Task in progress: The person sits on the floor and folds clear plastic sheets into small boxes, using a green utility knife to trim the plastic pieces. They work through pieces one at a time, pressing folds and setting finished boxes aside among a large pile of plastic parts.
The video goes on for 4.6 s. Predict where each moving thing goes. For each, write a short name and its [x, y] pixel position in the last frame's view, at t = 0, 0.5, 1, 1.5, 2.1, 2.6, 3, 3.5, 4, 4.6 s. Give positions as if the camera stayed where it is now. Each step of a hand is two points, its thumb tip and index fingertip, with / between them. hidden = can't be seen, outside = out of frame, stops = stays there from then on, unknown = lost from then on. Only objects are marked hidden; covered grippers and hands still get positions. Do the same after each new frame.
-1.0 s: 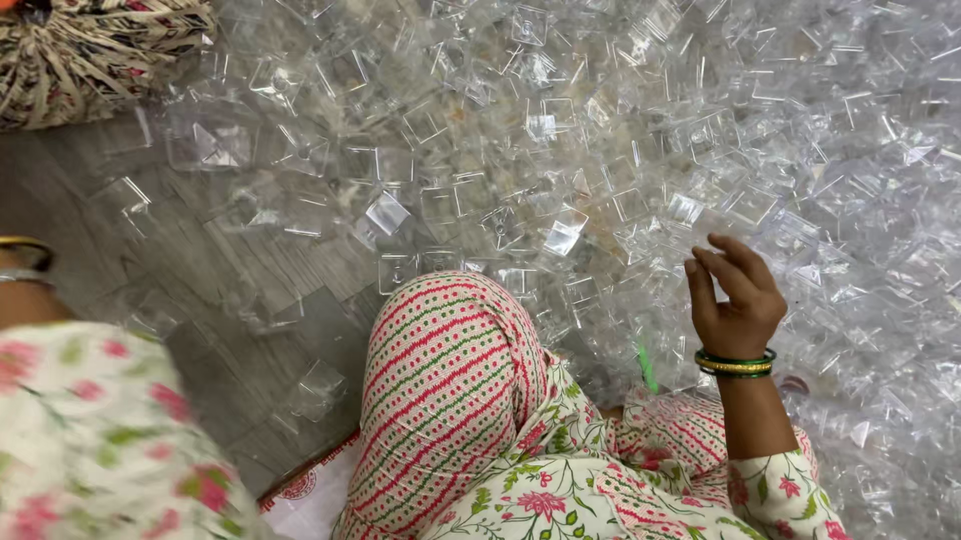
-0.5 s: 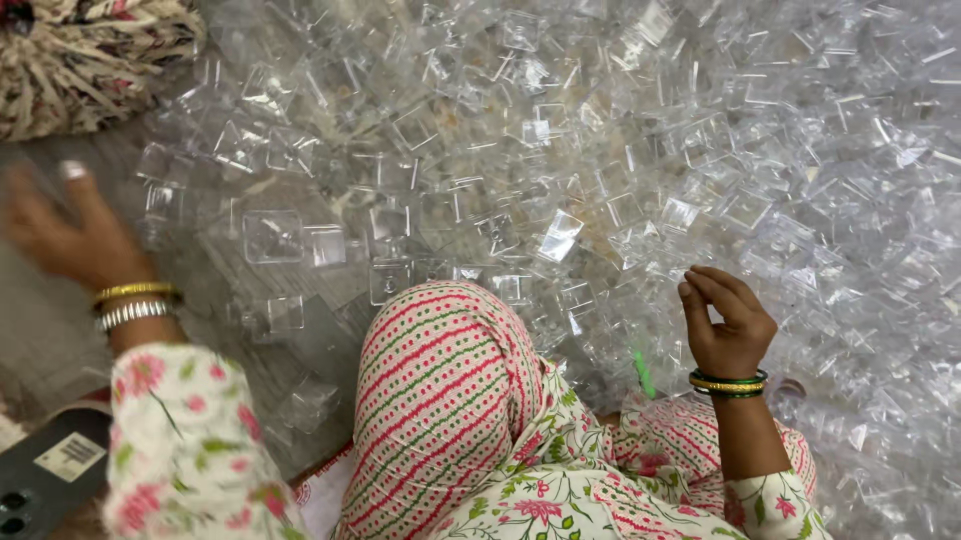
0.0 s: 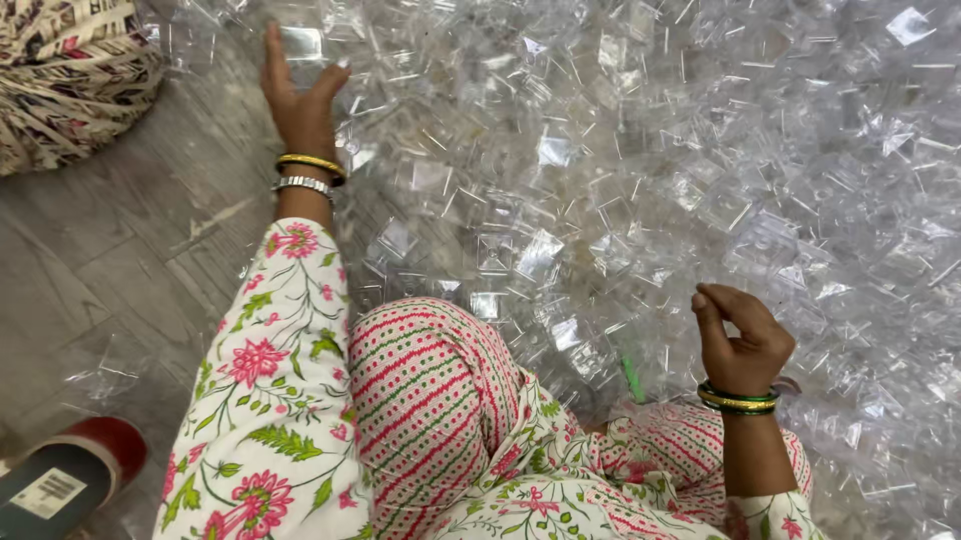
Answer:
bunch of clear plastic boxes: hidden [306, 252] [306, 252] [362, 228] [580, 149] hidden hidden hidden hidden hidden
left hand: [348, 62]/outside [638, 211]/[639, 154] [298, 423]/[204, 424] [397, 231]/[323, 170] [585, 179]/[538, 100] unknown
right hand: [700, 294]/[707, 286] [717, 311]/[723, 304] [306, 311]/[249, 262] [393, 228]/[350, 181] [596, 177]/[593, 137] [771, 369]/[776, 358] [741, 406]/[744, 396] [705, 396]/[709, 387] [676, 384]/[679, 372] [728, 346]/[734, 336]

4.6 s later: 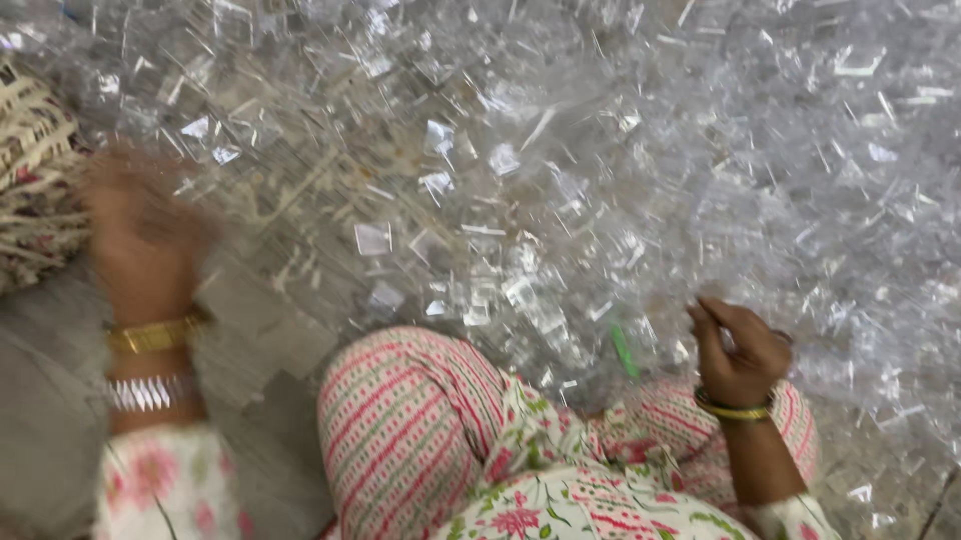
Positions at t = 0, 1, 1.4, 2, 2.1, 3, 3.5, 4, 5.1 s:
left hand: [179, 201]/[154, 170] [428, 119]/[384, 79] outside [369, 98]/[349, 62] [456, 69]/[418, 10] [400, 105]/[395, 109] [314, 288]/[253, 275] [441, 196]/[445, 158] [451, 458]/[378, 448]
right hand: [702, 310]/[705, 299] [716, 333]/[721, 325] [748, 347]/[753, 341] [722, 330]/[727, 322] [715, 326]/[718, 313] [747, 362]/[751, 347] [770, 378]/[775, 365] [694, 397]/[699, 384] [602, 317]/[598, 305]

